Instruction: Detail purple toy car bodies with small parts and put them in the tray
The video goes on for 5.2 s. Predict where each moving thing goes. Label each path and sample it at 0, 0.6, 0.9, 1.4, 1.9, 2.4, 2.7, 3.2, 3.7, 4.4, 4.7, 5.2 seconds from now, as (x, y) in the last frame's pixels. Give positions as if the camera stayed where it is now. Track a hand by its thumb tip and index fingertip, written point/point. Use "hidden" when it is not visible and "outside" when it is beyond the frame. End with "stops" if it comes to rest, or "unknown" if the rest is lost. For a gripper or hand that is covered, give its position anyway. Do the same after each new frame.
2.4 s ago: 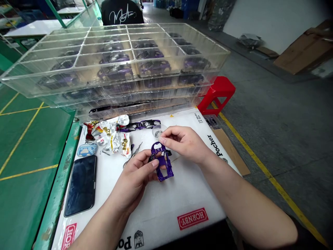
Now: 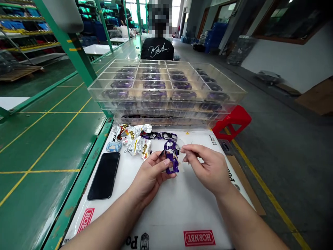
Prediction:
purple toy car body: (171, 157) (168, 154) (169, 155) (167, 153) (179, 160) (181, 165) (182, 166) (181, 167) (181, 169) stops
wooden toothpick: (181, 147) (186, 181) (186, 180) (189, 170) (194, 155) (183, 154) (181, 156) (179, 155) (179, 153) (179, 151) stops
left hand: (173, 159)/(170, 155) (170, 157)/(166, 153) (171, 159)/(168, 154) (169, 157)/(165, 152) (180, 165)/(176, 156) (184, 172)/(180, 163) (184, 171)/(181, 163) (183, 171)/(181, 164) (183, 171)/(181, 164) (180, 164)/(181, 161) (177, 161)/(178, 163) (178, 163)/(179, 164)
right hand: (188, 152)/(182, 149) (193, 178)/(182, 174) (193, 178)/(185, 177) (186, 178)/(184, 181) (192, 159)/(194, 152) (184, 156)/(185, 152) (183, 155)/(181, 153) (182, 157)/(180, 155) (183, 155)/(179, 154) (183, 154)/(179, 154) (182, 154)/(180, 154) (183, 155)/(182, 155)

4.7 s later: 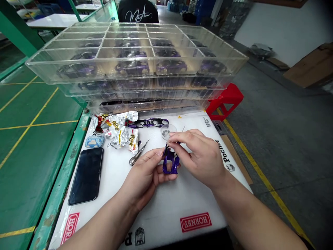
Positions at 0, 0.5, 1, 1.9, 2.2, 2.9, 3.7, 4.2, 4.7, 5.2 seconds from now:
purple toy car body: (171, 158) (172, 160) (171, 162) (171, 156) (169, 155) (165, 151) (169, 155) (168, 159) (170, 162) (166, 162)
wooden toothpick: (169, 140) (172, 139) (172, 139) (173, 138) (172, 140) (189, 137) (201, 137) (203, 138) (201, 140) (197, 140)
left hand: (168, 150)/(169, 152) (169, 153)/(171, 153) (170, 154)/(169, 154) (174, 158)/(169, 151) (173, 157)/(167, 149) (164, 158)/(161, 144) (169, 160)/(165, 147) (170, 165)/(166, 147) (175, 171)/(170, 151) (167, 172)/(168, 153)
right hand: (172, 142)/(169, 142) (174, 143)/(172, 143) (173, 143)/(171, 142) (173, 141)/(172, 139) (176, 142)/(170, 145) (185, 138)/(187, 134) (187, 136)/(186, 135) (188, 138)/(186, 137) (184, 140)/(185, 138) (182, 140)/(183, 139)

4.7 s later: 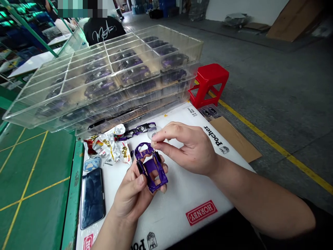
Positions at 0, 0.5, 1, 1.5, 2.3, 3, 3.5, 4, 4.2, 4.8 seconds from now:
purple toy car body: (151, 167) (150, 168) (144, 154) (143, 155) (148, 146) (147, 154) (150, 158) (149, 156) (148, 157) (144, 155)
wooden toothpick: (154, 144) (153, 145) (156, 139) (167, 155) (181, 176) stops
left hand: (152, 176)/(154, 155) (148, 177)/(153, 157) (144, 159)/(142, 150) (145, 162)/(140, 152) (143, 158)/(134, 147) (141, 163)/(148, 167) (151, 172)/(153, 176) (147, 169)/(151, 176) (146, 169)/(152, 178) (135, 165)/(141, 165)

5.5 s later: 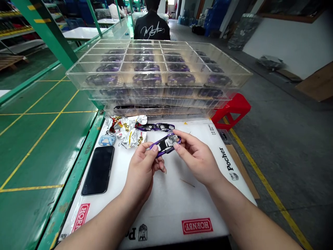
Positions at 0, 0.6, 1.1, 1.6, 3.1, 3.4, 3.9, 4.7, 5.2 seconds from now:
purple toy car body: (165, 144) (165, 147) (167, 147) (172, 144) (171, 149) (165, 148) (164, 152) (166, 157) (177, 155)
left hand: (161, 145)/(155, 148) (161, 148)/(154, 149) (163, 148)/(155, 149) (168, 154)/(159, 141) (169, 159)/(166, 146) (168, 155)/(171, 147) (163, 161)/(175, 151) (168, 170)/(177, 155) (178, 171)/(170, 151)
right hand: (173, 145)/(172, 132) (173, 145)/(170, 136) (175, 146)/(173, 141) (185, 138)/(184, 129) (184, 144)/(178, 137) (194, 140)/(184, 137) (201, 138)/(195, 139) (193, 142)/(187, 141) (176, 170)/(177, 145)

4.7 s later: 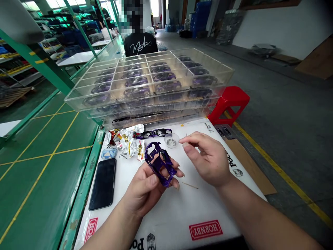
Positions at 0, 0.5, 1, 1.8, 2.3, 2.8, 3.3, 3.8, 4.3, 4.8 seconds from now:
purple toy car body: (160, 164) (171, 160) (175, 164) (178, 170) (176, 166) (178, 170) (179, 174) (178, 170) (177, 172) (170, 160)
left hand: (161, 176)/(171, 160) (174, 176)/(166, 157) (176, 178)/(168, 158) (177, 185)/(169, 161) (176, 179)/(169, 160) (179, 183)/(172, 162) (180, 186)/(173, 164) (179, 184)/(171, 163) (177, 183)/(171, 164) (173, 174)/(164, 155)
right hand: (183, 145)/(179, 145) (170, 175)/(169, 151) (172, 183)/(171, 156) (172, 189)/(171, 160) (172, 193)/(165, 158) (172, 202)/(162, 161) (169, 205)/(162, 167) (176, 207)/(164, 161) (172, 193)/(171, 164) (179, 178)/(174, 146)

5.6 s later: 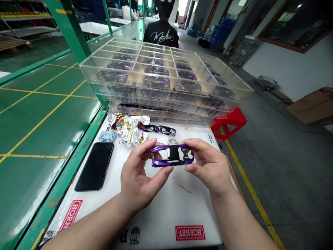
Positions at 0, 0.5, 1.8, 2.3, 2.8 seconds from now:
purple toy car body: (172, 155) (170, 150) (181, 52) (184, 38) (190, 16)
left hand: (168, 167)/(156, 141) (162, 158)/(152, 142) unknown
right hand: (185, 168)/(185, 143) (182, 160)/(178, 140) (181, 48)/(184, 47) (172, 58)/(176, 57) (185, 21)/(189, 23)

